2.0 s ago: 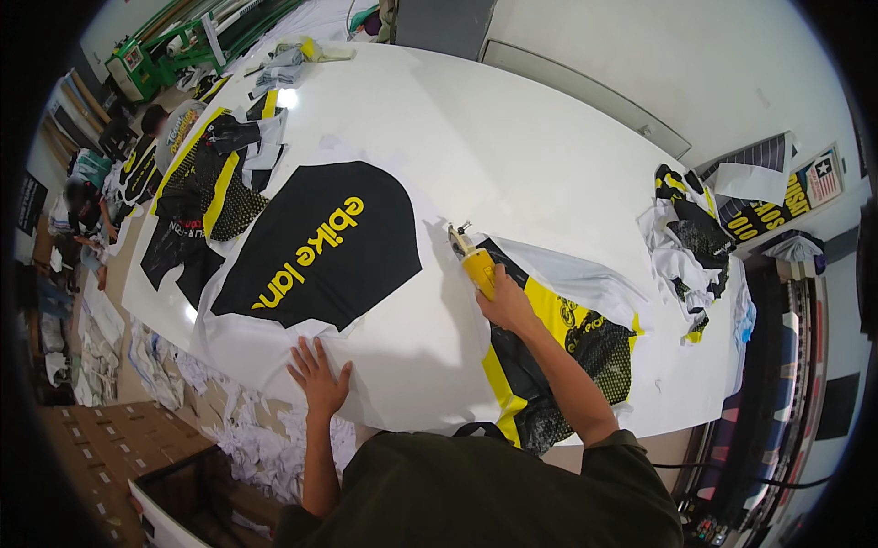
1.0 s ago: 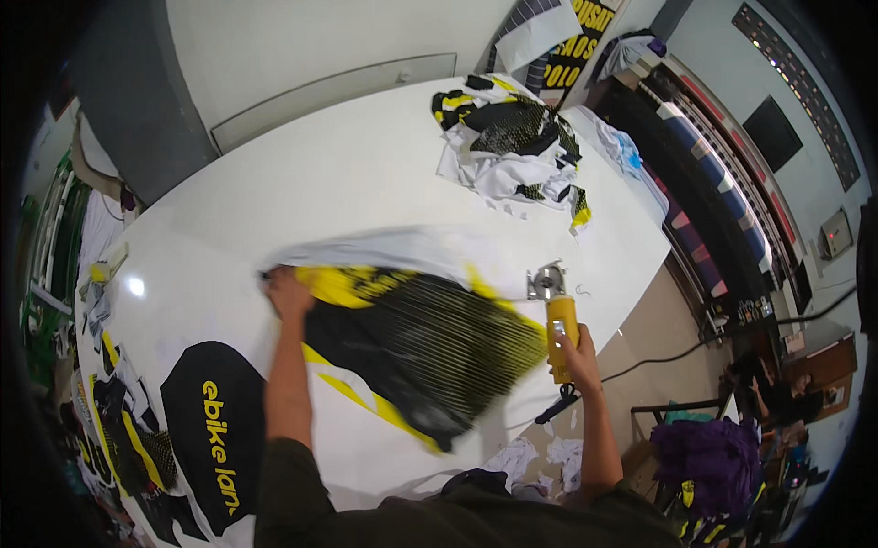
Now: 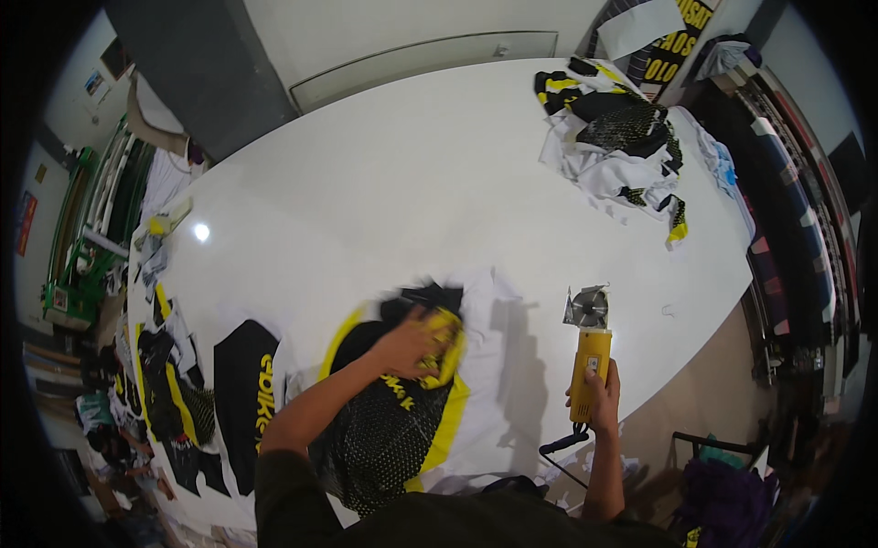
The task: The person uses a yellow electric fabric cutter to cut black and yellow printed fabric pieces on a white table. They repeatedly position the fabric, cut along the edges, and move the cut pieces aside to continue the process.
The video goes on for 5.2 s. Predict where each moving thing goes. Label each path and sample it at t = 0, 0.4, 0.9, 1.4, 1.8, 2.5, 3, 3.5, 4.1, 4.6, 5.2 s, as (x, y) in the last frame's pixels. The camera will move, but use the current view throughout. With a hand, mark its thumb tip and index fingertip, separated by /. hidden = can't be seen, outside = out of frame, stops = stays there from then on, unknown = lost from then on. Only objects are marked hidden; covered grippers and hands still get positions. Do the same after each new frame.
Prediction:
yellow electric fabric cutter: (591, 356) (609, 369) (576, 372) (533, 446) (498, 505) (476, 482) (463, 443) (442, 377) (415, 294) (400, 243) (413, 247)
black and yellow jersey panel with motorbike logo: (395, 397) (375, 250) (328, 236) (329, 361) (323, 389) (318, 400) (311, 391) (304, 382) (301, 368) (303, 361) (304, 356)
left hand: (430, 362)/(438, 332) (318, 226)/(288, 223) (407, 299)/(360, 261) (387, 449)/(344, 390) (346, 475)/(315, 413) (347, 478)/(317, 415) unknown
right hand: (590, 370)/(590, 364) (607, 382)/(607, 377) (574, 392)/(579, 377) (532, 473)/(554, 451) (499, 527)/(521, 509) (472, 506)/(495, 494) (462, 469)/(484, 455) (445, 408)/(465, 392) (416, 321)/(438, 305) (405, 267)/(425, 246) (436, 268)/(434, 239)

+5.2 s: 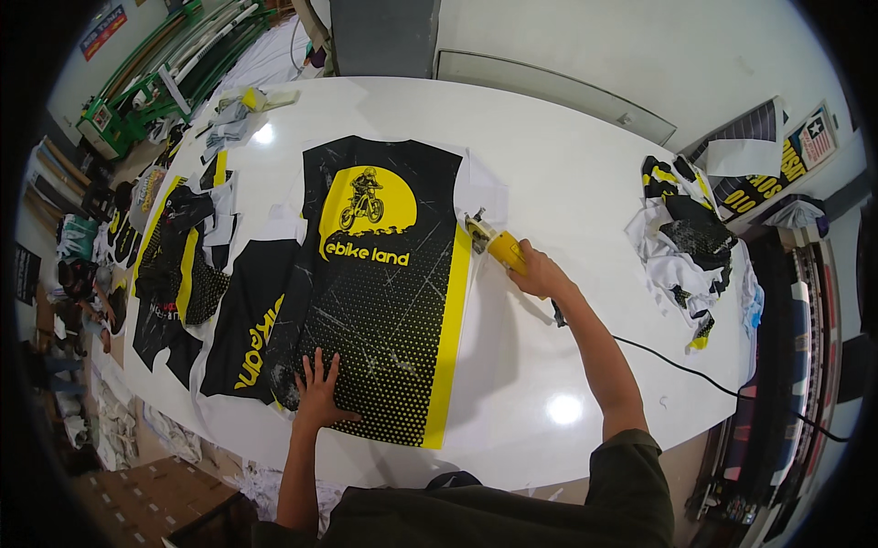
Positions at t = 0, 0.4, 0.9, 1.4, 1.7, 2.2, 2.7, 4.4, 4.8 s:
yellow electric fabric cutter: (501, 247) (489, 238) (478, 220) (478, 186) (483, 164) (563, 310) (500, 461) (445, 439) (455, 403)
black and yellow jersey panel with motorbike logo: (377, 292) (378, 291) (379, 289) (382, 286) (381, 286) (337, 306) (346, 335) (340, 347) (342, 339)
right hand: (513, 274)/(521, 249) (501, 266)/(512, 243) (475, 245)/(499, 230) (469, 204)/(497, 195) (473, 176)/(500, 172) (551, 320)/(572, 321) (490, 485)/(517, 473) (429, 456)/(457, 453) (439, 424)/(465, 421)

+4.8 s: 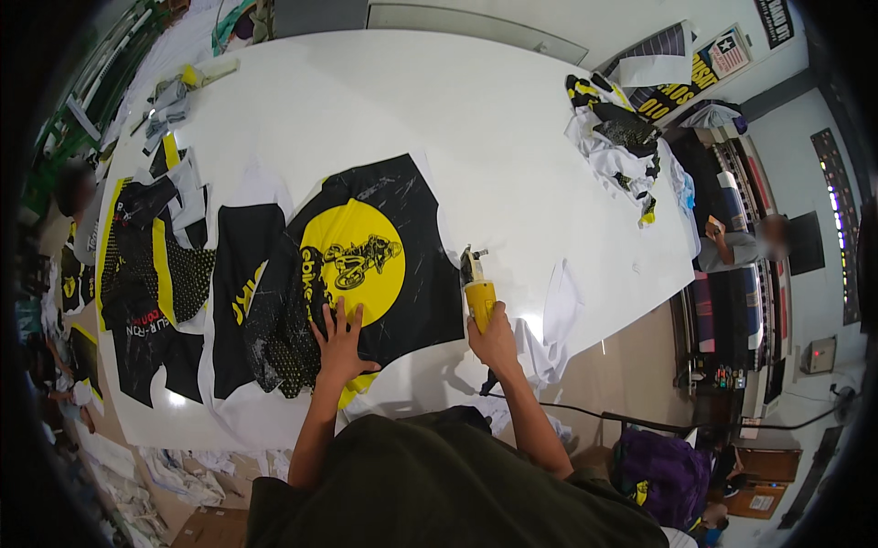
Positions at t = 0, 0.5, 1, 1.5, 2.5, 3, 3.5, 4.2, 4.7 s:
yellow electric fabric cutter: (479, 295) (485, 336) (477, 320) (464, 304) (464, 251) (466, 250) (455, 214) (474, 202) (538, 268)
black and yellow jersey panel with motorbike logo: (350, 274) (338, 284) (339, 286) (340, 287) (340, 286) (341, 285) (340, 284) (341, 300) (182, 288)
left hand: (376, 372)/(357, 307) (337, 380)/(329, 308) unknown
right hand: (471, 319)/(492, 310) (490, 361)/(507, 336) (484, 345)/(498, 326) (464, 329)/(484, 313) (454, 271)/(479, 265) (464, 274)/(485, 262) (453, 236)/(475, 225) (474, 212)/(484, 211) (541, 272)/(542, 277)

